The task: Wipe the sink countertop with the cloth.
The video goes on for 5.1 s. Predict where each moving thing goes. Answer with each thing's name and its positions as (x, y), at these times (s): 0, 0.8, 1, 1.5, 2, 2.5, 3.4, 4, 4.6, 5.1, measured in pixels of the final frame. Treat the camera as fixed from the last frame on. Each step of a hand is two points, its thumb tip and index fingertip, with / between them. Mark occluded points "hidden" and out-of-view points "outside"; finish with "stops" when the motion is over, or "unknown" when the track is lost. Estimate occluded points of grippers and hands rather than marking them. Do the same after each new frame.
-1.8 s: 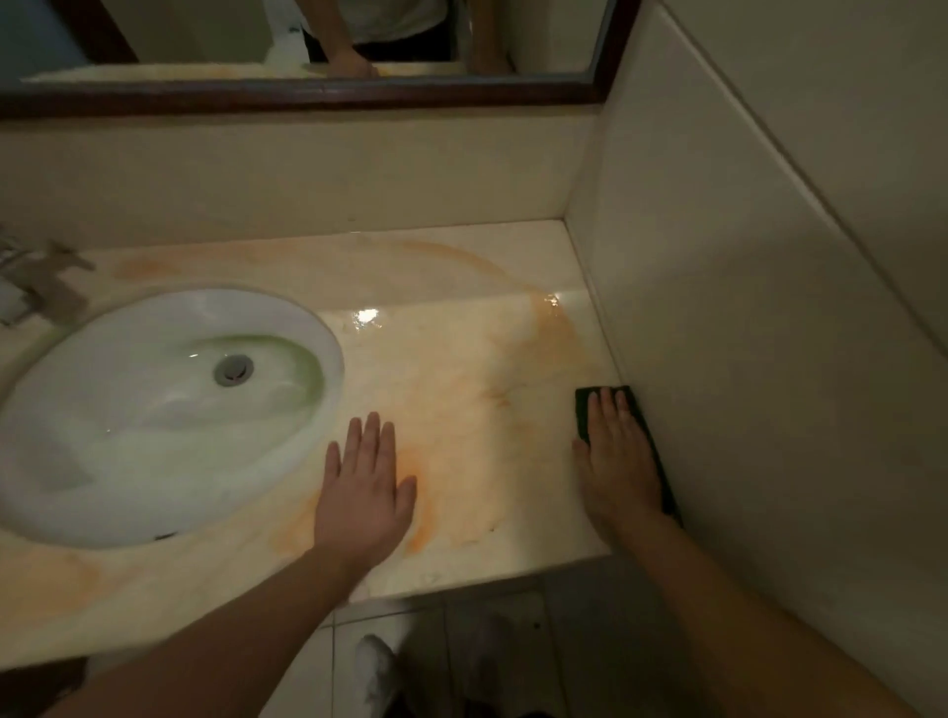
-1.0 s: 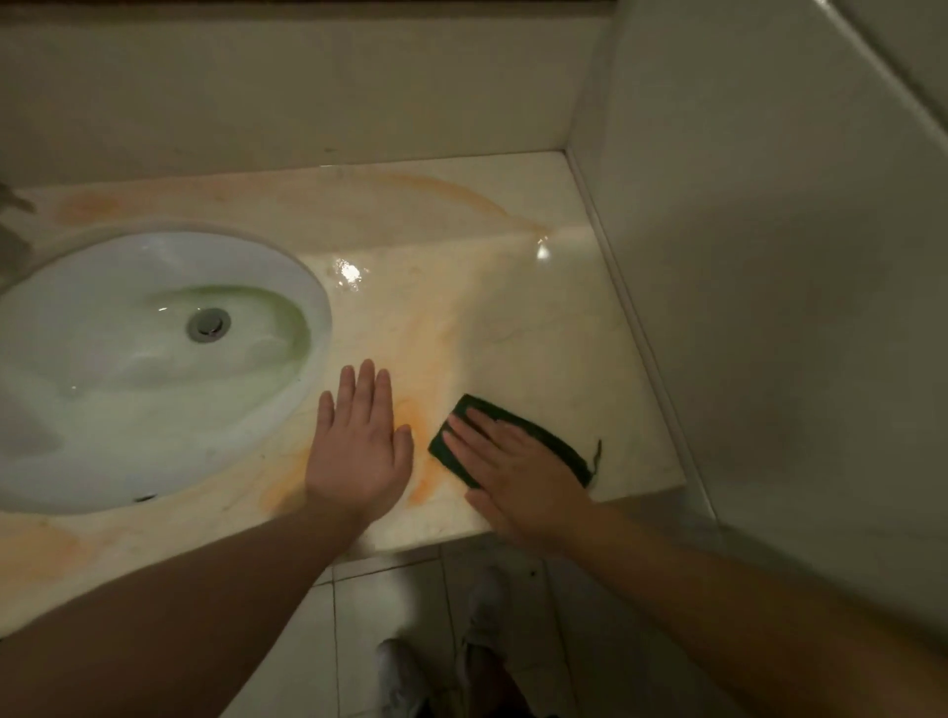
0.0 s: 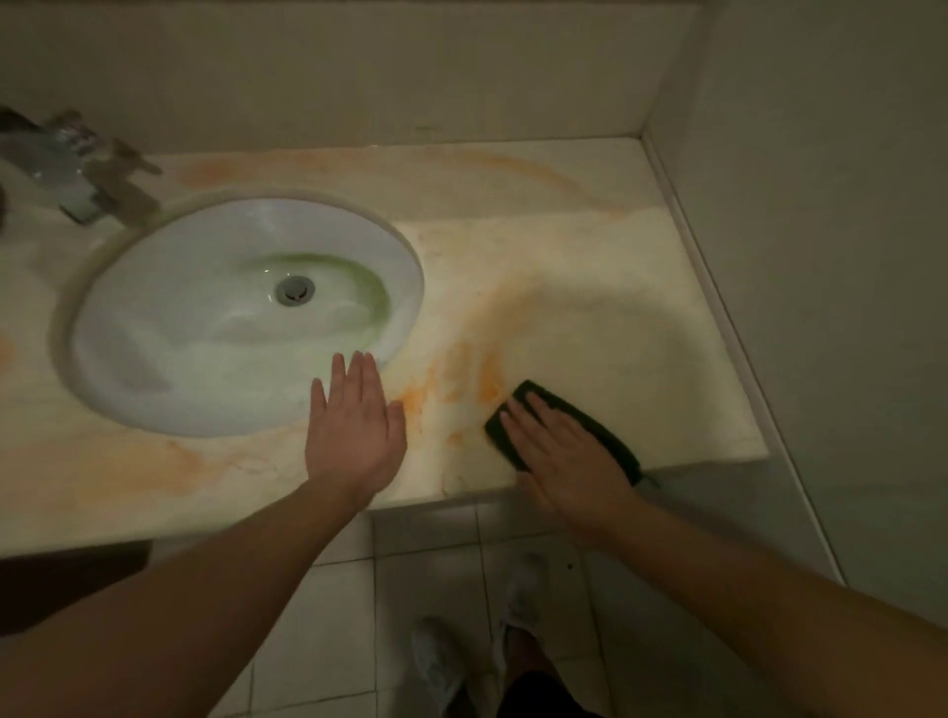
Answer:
dark green cloth: (560, 440) (554, 414) (455, 403) (505, 420) (453, 442) (484, 424) (498, 245) (479, 260) (497, 290) (547, 276)
left hand: (390, 398)/(360, 356) (376, 397)/(357, 357) (373, 400)/(359, 362) (361, 405)/(359, 374) (332, 418)/(328, 397) (354, 400)/(337, 371) (466, 339)/(434, 298) (459, 345)/(428, 305) (430, 346)/(398, 313) (405, 361)/(370, 337)
right hand: (518, 469)/(512, 418) (510, 429)/(515, 377) (412, 431)/(404, 384) (460, 444)/(464, 387) (432, 486)/(394, 448) (450, 451)/(430, 402) (467, 262)/(457, 222) (457, 280)/(435, 243) (475, 316)/(447, 279) (521, 296)/(501, 256)

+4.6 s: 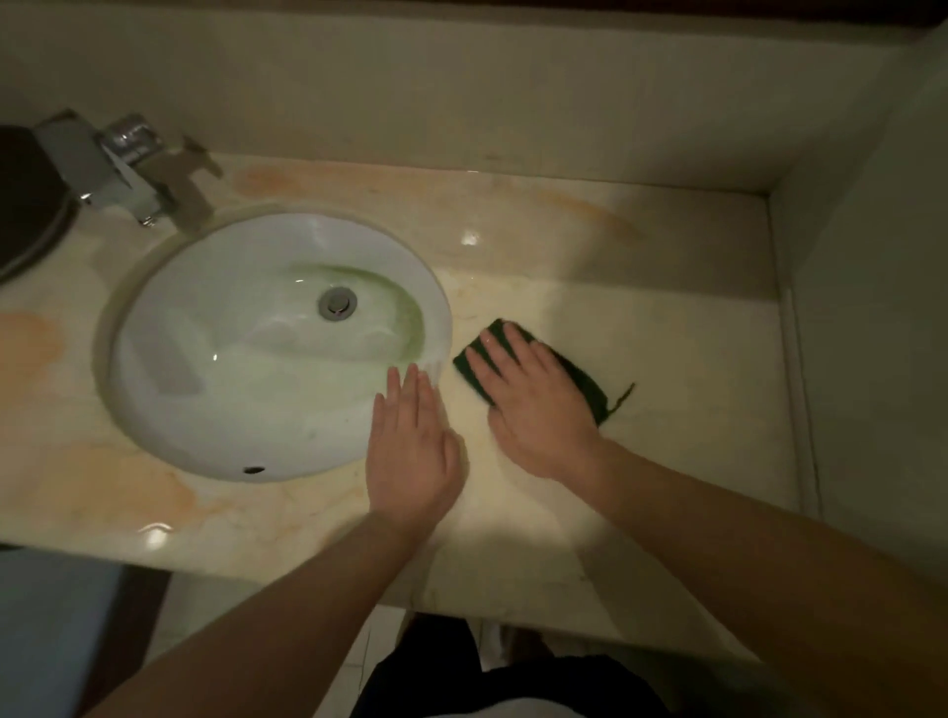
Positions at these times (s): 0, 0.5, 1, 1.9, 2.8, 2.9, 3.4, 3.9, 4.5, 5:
dark green cloth: (529, 378) (595, 369) (471, 532) (719, 571) (626, 374) (646, 321) (599, 225) (454, 212) (409, 216) (235, 181)
left hand: (438, 432)/(415, 380) (409, 440)/(382, 399) (402, 440)/(395, 411) (400, 449)/(389, 411) (670, 388)/(645, 329) (690, 337)/(676, 281) (627, 242)/(639, 195) (478, 225)/(491, 176) (423, 207)/(431, 183) (242, 169)/(213, 150)
right hand: (496, 405)/(476, 351) (557, 386)/(547, 332) (437, 582)/(410, 521) (672, 570)/(683, 504) (735, 362)/(747, 324) (721, 360)/(742, 327) (664, 320)/(703, 289) (579, 246)/(620, 219) (479, 228)/(517, 198) (462, 222)/(505, 193)

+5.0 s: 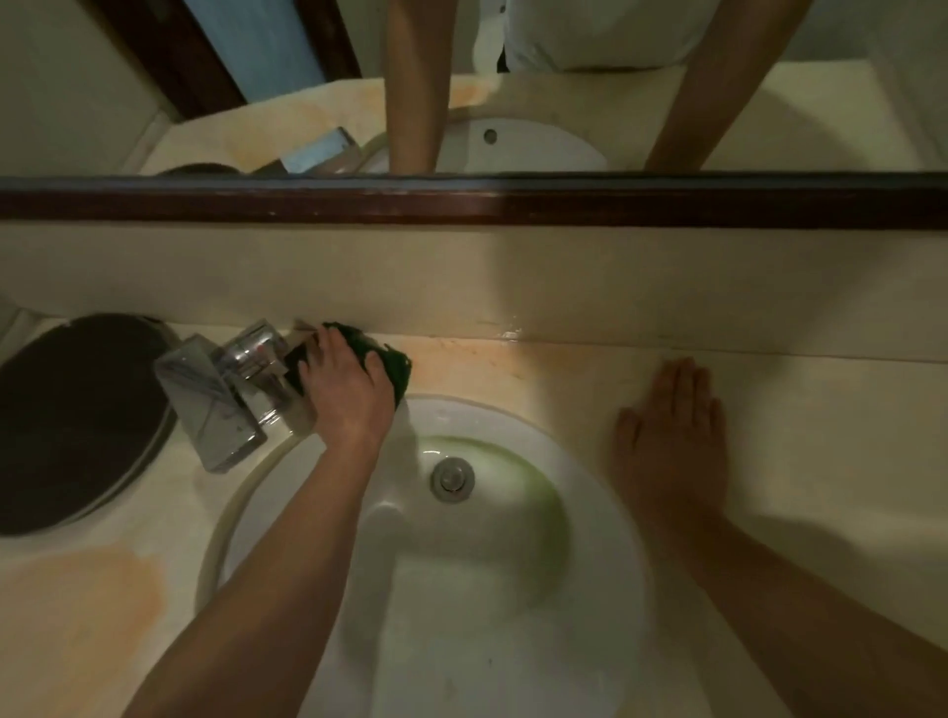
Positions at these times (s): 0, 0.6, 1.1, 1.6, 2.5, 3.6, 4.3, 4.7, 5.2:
dark green cloth: (353, 367) (484, 373) (366, 383) (506, 386) (518, 392) (817, 701) (817, 593) outside outside
left hand: (364, 356)/(328, 334) (521, 369)/(461, 338) (393, 380)/(344, 350) (538, 392)/(491, 346) (550, 415)/(527, 352) outside/(897, 676) outside/(701, 673) outside/(706, 681) outside/(705, 681)
right hand: (634, 417)/(680, 375) (635, 417)/(679, 370) (637, 420)/(679, 374) (732, 422)/(766, 378) (735, 424)/(758, 372) (874, 517)/(851, 468) (781, 566)/(831, 507) outside outside

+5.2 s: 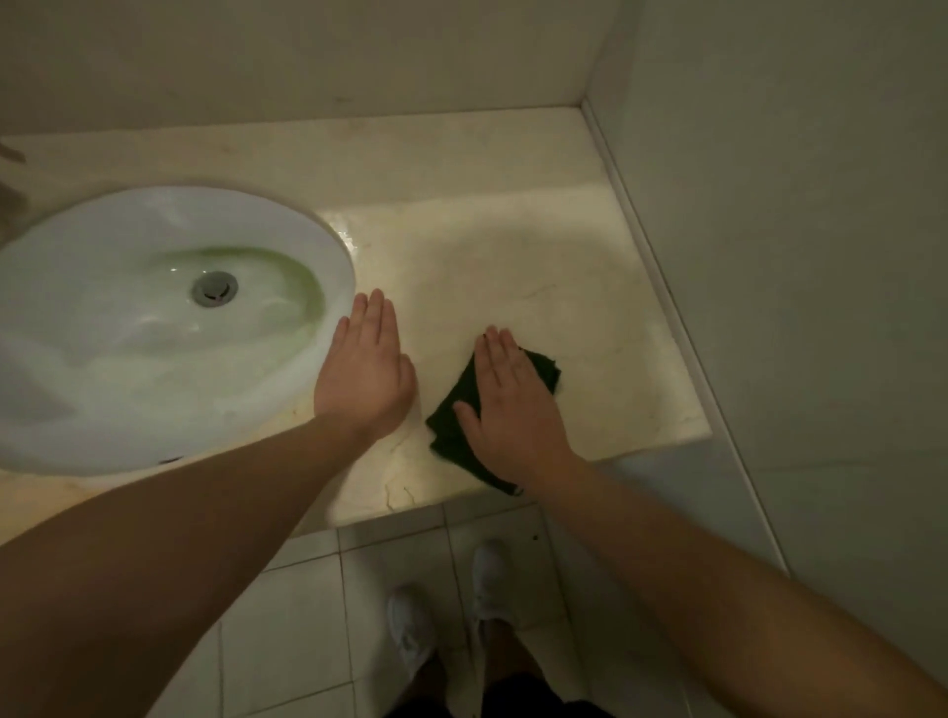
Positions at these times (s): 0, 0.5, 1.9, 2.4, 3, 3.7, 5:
dark green cloth: (492, 415) (522, 449) (136, 508) outside outside outside outside
left hand: (396, 353)/(382, 300) (399, 355)/(382, 302) (136, 528)/(114, 459) outside outside outside outside
right hand: (461, 395)/(490, 334) (499, 436)/(527, 380) (269, 427)/(305, 373) (218, 448)/(274, 395) outside outside outside

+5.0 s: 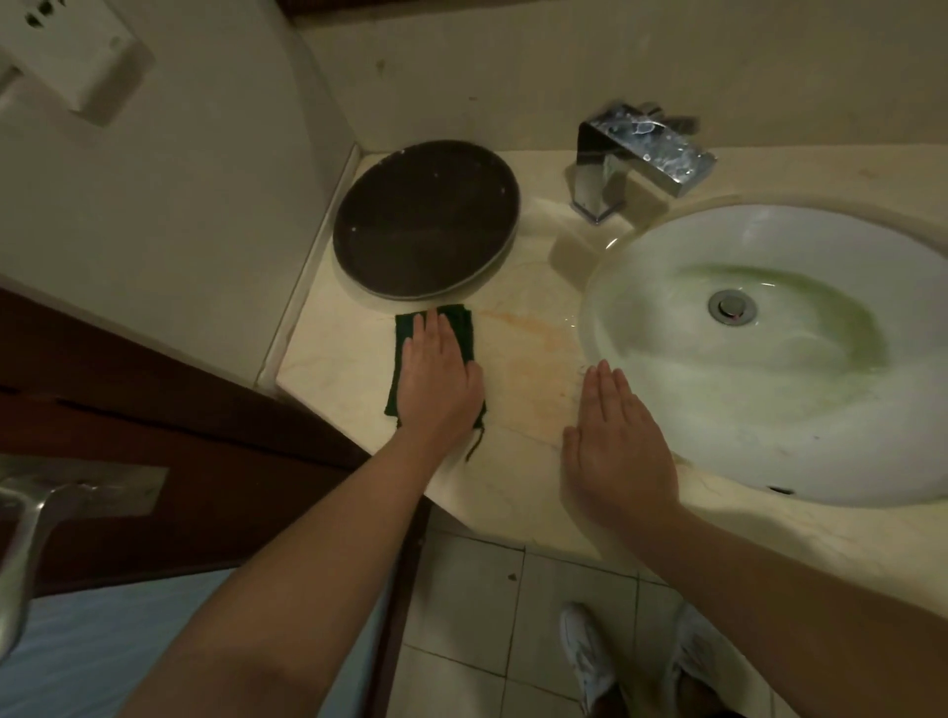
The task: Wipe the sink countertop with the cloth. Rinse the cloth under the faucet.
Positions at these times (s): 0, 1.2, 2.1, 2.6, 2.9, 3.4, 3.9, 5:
dark green cloth: (434, 366) (343, 362) (534, 425) (632, 466) (513, 439) (532, 330) (552, 457) (933, 265)
left hand: (462, 360)/(436, 317) (372, 363)/(333, 327) (420, 392)/(379, 364) (422, 393)/(378, 363) (418, 394)/(378, 361) (417, 393)/(377, 362) (408, 391)/(378, 361) (802, 294)/(785, 240)
right hand: (576, 424)/(598, 372) (592, 430)/(603, 379) (494, 432)/(509, 374) (588, 464)/(621, 404) (477, 462)/(470, 401) (498, 339)/(506, 287) (527, 490)/(493, 436) (943, 186)/outside

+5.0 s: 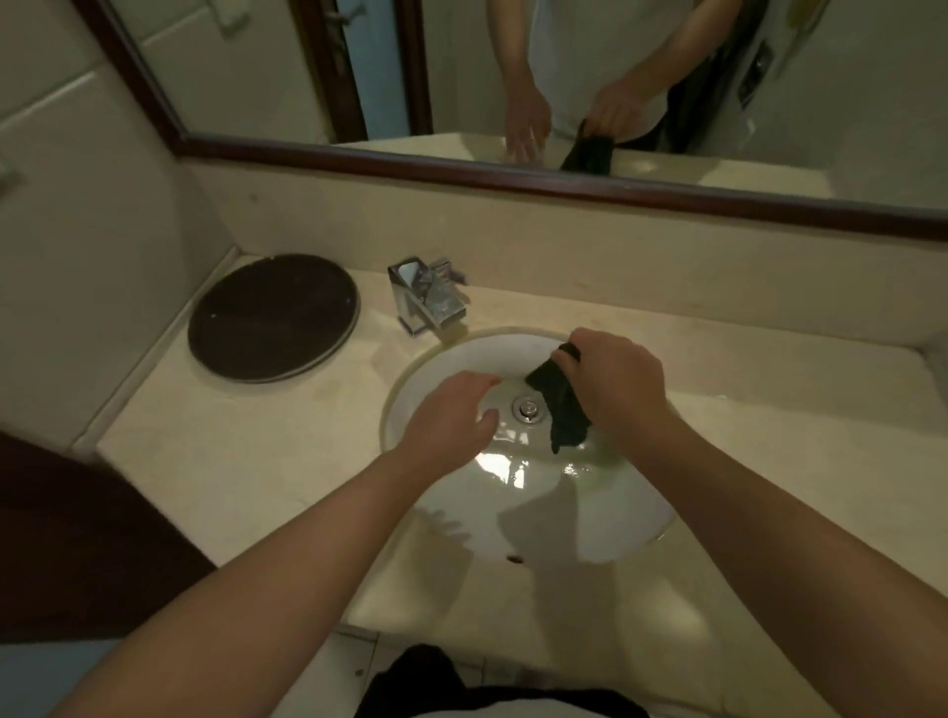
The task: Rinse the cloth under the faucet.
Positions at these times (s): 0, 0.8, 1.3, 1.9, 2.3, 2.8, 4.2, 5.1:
dark green cloth: (561, 397) (518, 328) (470, 383) (467, 362) (459, 362) (452, 369) (464, 370) (463, 368)
left hand: (496, 408)/(495, 369) (515, 360)/(513, 344) (455, 346)/(468, 349) (451, 319)/(468, 330) (441, 321)/(465, 319) (435, 331)/(458, 332) (443, 335)/(450, 330) (455, 323)/(458, 322)
right hand: (559, 349)/(576, 359) (532, 281)/(525, 284) (495, 378)/(492, 384) (462, 268)/(467, 262) (466, 321)/(475, 324) (474, 347)/(458, 356) (474, 352)/(461, 357) (481, 349)/(468, 358)

